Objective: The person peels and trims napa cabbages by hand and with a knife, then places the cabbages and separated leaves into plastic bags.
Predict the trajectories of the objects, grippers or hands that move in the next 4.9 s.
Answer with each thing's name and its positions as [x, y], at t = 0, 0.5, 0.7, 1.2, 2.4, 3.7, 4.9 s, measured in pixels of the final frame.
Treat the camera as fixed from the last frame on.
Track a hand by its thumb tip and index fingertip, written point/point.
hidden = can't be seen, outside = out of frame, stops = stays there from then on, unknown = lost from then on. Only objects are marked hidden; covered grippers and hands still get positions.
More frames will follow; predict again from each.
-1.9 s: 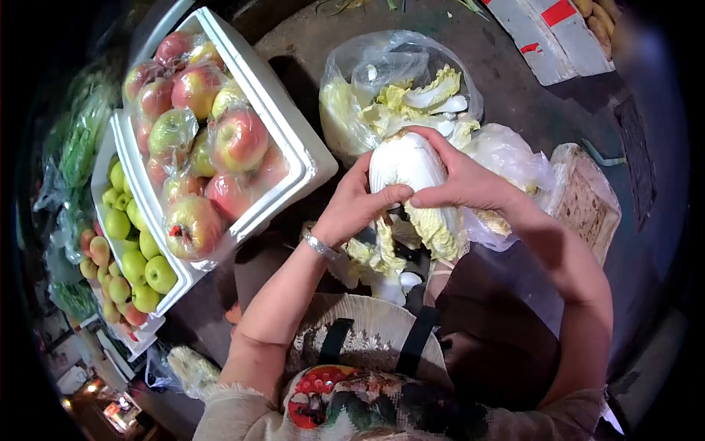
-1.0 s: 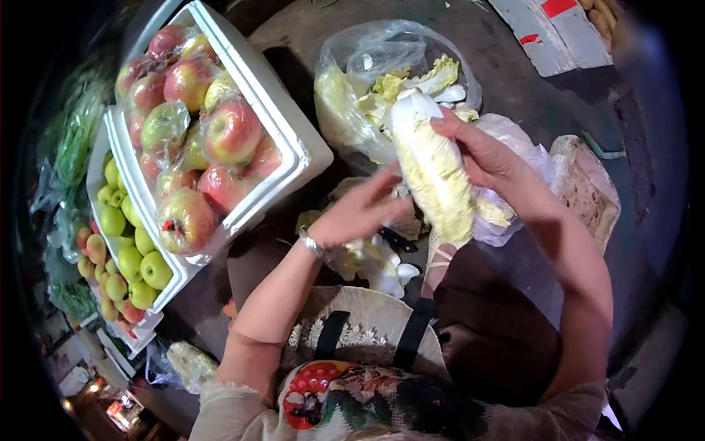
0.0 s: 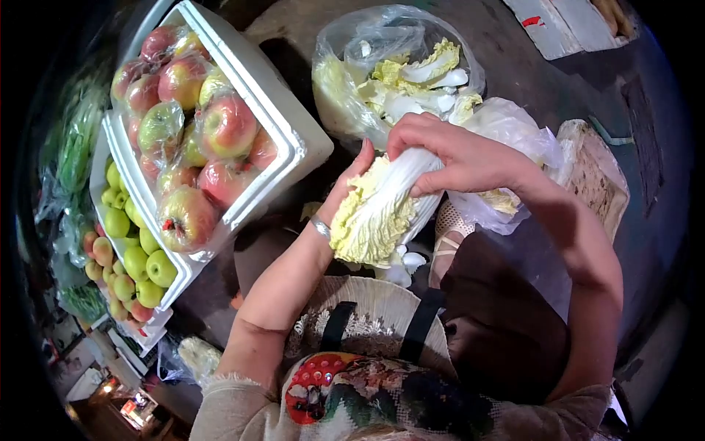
napa cabbage: [386, 207] [396, 212] [393, 206] [415, 216] [291, 201] [360, 218] [381, 226]
black-handled knife: hidden hidden hidden hidden [392, 222] [405, 147] [414, 194]
napa cabbage leaf: [380, 207] [364, 123] [437, 54] [432, 44] hidden hidden hidden
left hand: [366, 140]/[416, 155] [377, 151]/[409, 148] [380, 157]/[420, 162] [409, 208]/[418, 168] [251, 249]/[313, 137] [383, 226]/[380, 182] [393, 246]/[395, 192]
right hand: [419, 191]/[396, 159] [405, 115]/[393, 98] [416, 75]/[409, 87] [418, 68]/[412, 84] [412, 239]/[409, 229] [432, 201]/[425, 189] [436, 224]/[433, 203]

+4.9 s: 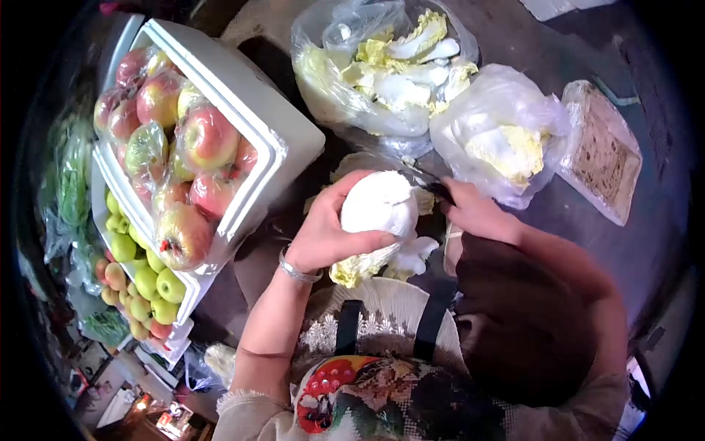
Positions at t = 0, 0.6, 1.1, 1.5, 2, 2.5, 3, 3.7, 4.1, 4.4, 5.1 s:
napa cabbage: [377, 220] [516, 156] [530, 143] [523, 94] [534, 96] stops
napa cabbage: [319, 83] [319, 83] [319, 83] [319, 83] [319, 83] [319, 83] [319, 83] [319, 83] [332, 83] [343, 84] [370, 87]
black-handled knife: [416, 176] [373, 193] stops
clear plastic bag of cabbage leaves: [383, 72] [383, 72] [383, 72] [383, 72] [383, 72] [383, 72] [383, 72] [377, 57] [386, 58] [397, 58] [411, 58]
whitish plastic bag of trimmed cabbages: [498, 132] [498, 132] [509, 131] [508, 133] [513, 127] [513, 122] [519, 116] stops
left hand: [392, 242]/[390, 180] [416, 173]/[410, 118] [504, 72]/[492, 73] [514, 79]/[503, 78] [492, 100]/[495, 93] [358, 115]/[368, 72] [273, 130]/[266, 82] [282, 125]/[266, 83] [278, 125]/[266, 86] [277, 127]/[267, 88] [358, 124]/[325, 98]
right hand: [443, 206]/[439, 184] [546, 176]/[497, 141] [538, 170]/[518, 108] [527, 115]/[536, 92] [545, 110]/[551, 95] [574, 98]/[569, 91] [374, 69]/[360, 70] [325, 94]/[322, 93] [334, 91]/[323, 90] [345, 79]/[329, 79] [395, 82]/[366, 71]

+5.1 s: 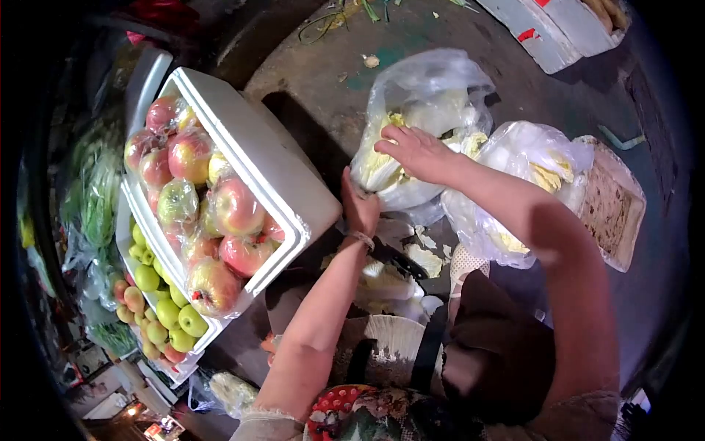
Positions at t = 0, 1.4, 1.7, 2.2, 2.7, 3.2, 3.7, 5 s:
napa cabbage: [386, 160] [465, 128] [453, 182] [395, 240] [392, 248] [383, 264] [424, 239] [413, 232]
clear plastic bag of cabbage leaves: [424, 130] [418, 129] [418, 145] stops
napa cabbage leaf: hidden hidden hidden hidden [435, 250] [473, 262] hidden hidden
left hand: [373, 192]/[345, 166] [379, 184]/[365, 166] [383, 180]/[380, 147] [380, 221]/[393, 195] [362, 199]/[406, 195] [368, 231]/[414, 233] [383, 219]/[395, 188] [431, 271]/[405, 192]
right hand: [409, 158]/[382, 147] [491, 152]/[484, 125] [489, 175]/[468, 168] [431, 257]/[422, 239] [421, 225]/[413, 197] [471, 203]/[465, 206] [444, 215]/[440, 186] [432, 247]/[435, 222]

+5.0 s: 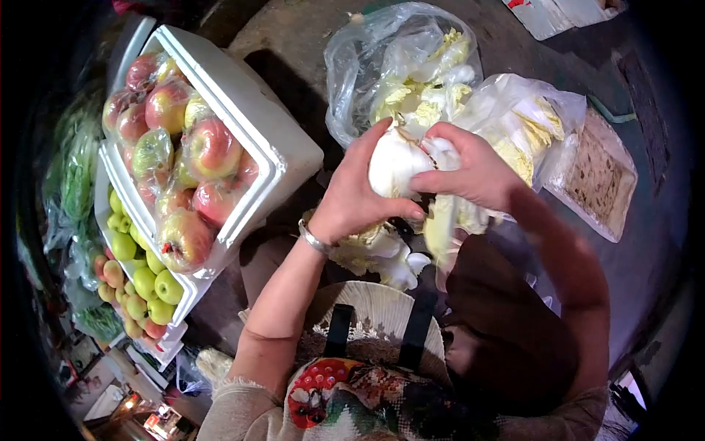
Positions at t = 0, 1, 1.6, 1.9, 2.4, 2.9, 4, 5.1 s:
napa cabbage: [399, 171] [315, 186] [359, 205] [353, 205] [368, 202] [368, 193] [510, 152] [541, 113]
black-handled knife: hidden [383, 212] [400, 191] [412, 177] [403, 76] [358, 177] [395, 200] [395, 200]
left hand: [420, 207]/[390, 124] [282, 206]/[324, 99] [320, 175]/[381, 134] [284, 178]/[382, 137] [384, 203]/[391, 156] [390, 196]/[373, 145] [426, 175]/[396, 90] [466, 153]/[468, 139]
right hand: [421, 179]/[422, 155] [403, 232]/[402, 211] [385, 217]/[378, 202] [422, 193]/[424, 195] [444, 148]/[440, 142] [429, 194]/[428, 175] [529, 167]/[504, 123] [514, 131]/[522, 97]

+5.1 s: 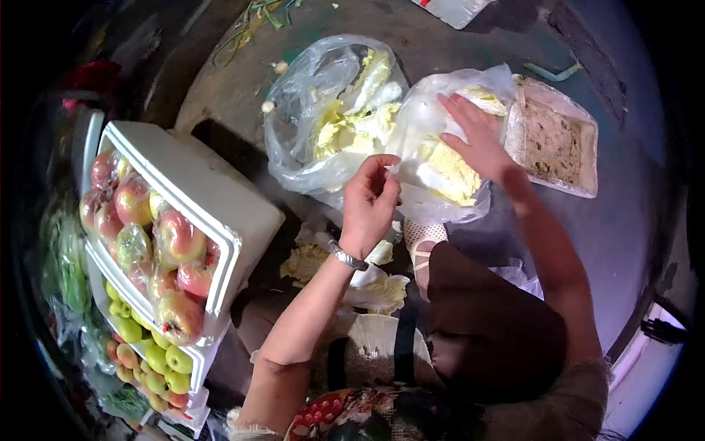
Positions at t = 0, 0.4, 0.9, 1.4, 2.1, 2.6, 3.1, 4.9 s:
black-handled knife: [336, 246] [336, 246] [336, 246] [325, 239] [311, 230] [301, 208] [535, 167] [476, 235]
bunch of loose cabbage leaves: [347, 276] [347, 276] [327, 269] [321, 267] [321, 272] [324, 275] [328, 244] [340, 118]
left hand: [397, 178]/[396, 164] [331, 246]/[329, 236] [352, 301]/[354, 292] [362, 298]/[384, 282] [362, 280]/[375, 257] [356, 280]/[360, 270] [340, 249]/[340, 220] [314, 123]/[305, 95]
right hand: [445, 136]/[444, 99] [419, 190]/[409, 181] [365, 275]/[352, 262] [350, 255]/[344, 245] [357, 244]/[343, 241] [372, 224]/[351, 214] [519, 206]/[523, 191] [378, 196]/[374, 196]

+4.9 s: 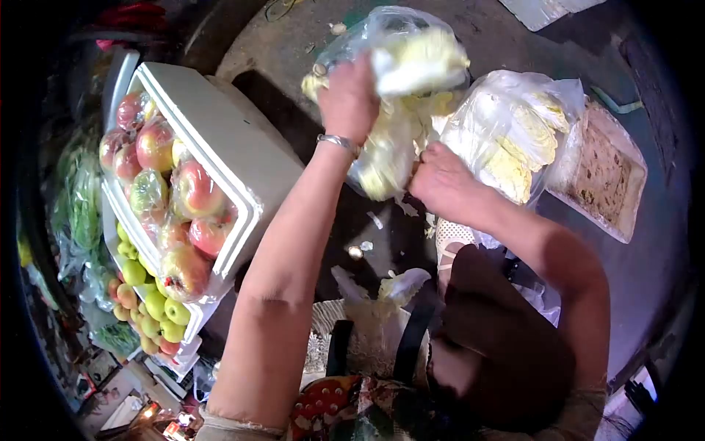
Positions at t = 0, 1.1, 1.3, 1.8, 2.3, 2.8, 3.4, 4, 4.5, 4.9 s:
clear plastic bag of cabbage leaves: [391, 94] [373, 120] [373, 120] [373, 120] [374, 104] [374, 99] [337, 106] [343, 110] [665, 152] [591, 260]
bunch of loose cabbage leaves: [397, 94] [357, 121] [357, 121] [357, 121] [357, 121] [358, 110] [323, 97] [561, 61] [637, 80] hidden
napa cabbage leaf: [402, 287] [402, 287] [387, 280] [400, 34] [396, 95] [402, 87] hidden hidden hidden hidden
napa cabbage leaf: [350, 287] [358, 302] [361, 301] [350, 93] [366, 137] hidden hidden hidden hidden hidden
left hand: [368, 92]/[363, 61] [347, 284]/[346, 280] [351, 287]/[350, 285] [366, 166]/[349, 169] [376, 198]/[375, 173] [341, 188]/[345, 181] [282, 142]/[284, 128] [490, 220]/[530, 211] [464, 236]/[508, 211] [481, 188]/[537, 152]
right hand: [421, 186]/[417, 185] [421, 273]/[417, 266] [412, 264]/[411, 260] [470, 63]/[469, 58] [404, 59]/[422, 43] [450, 20]/[447, 27] [388, 84]/[396, 104] [407, 246]/[417, 104] [638, 247]/[659, 234] [590, 271]/[599, 259]

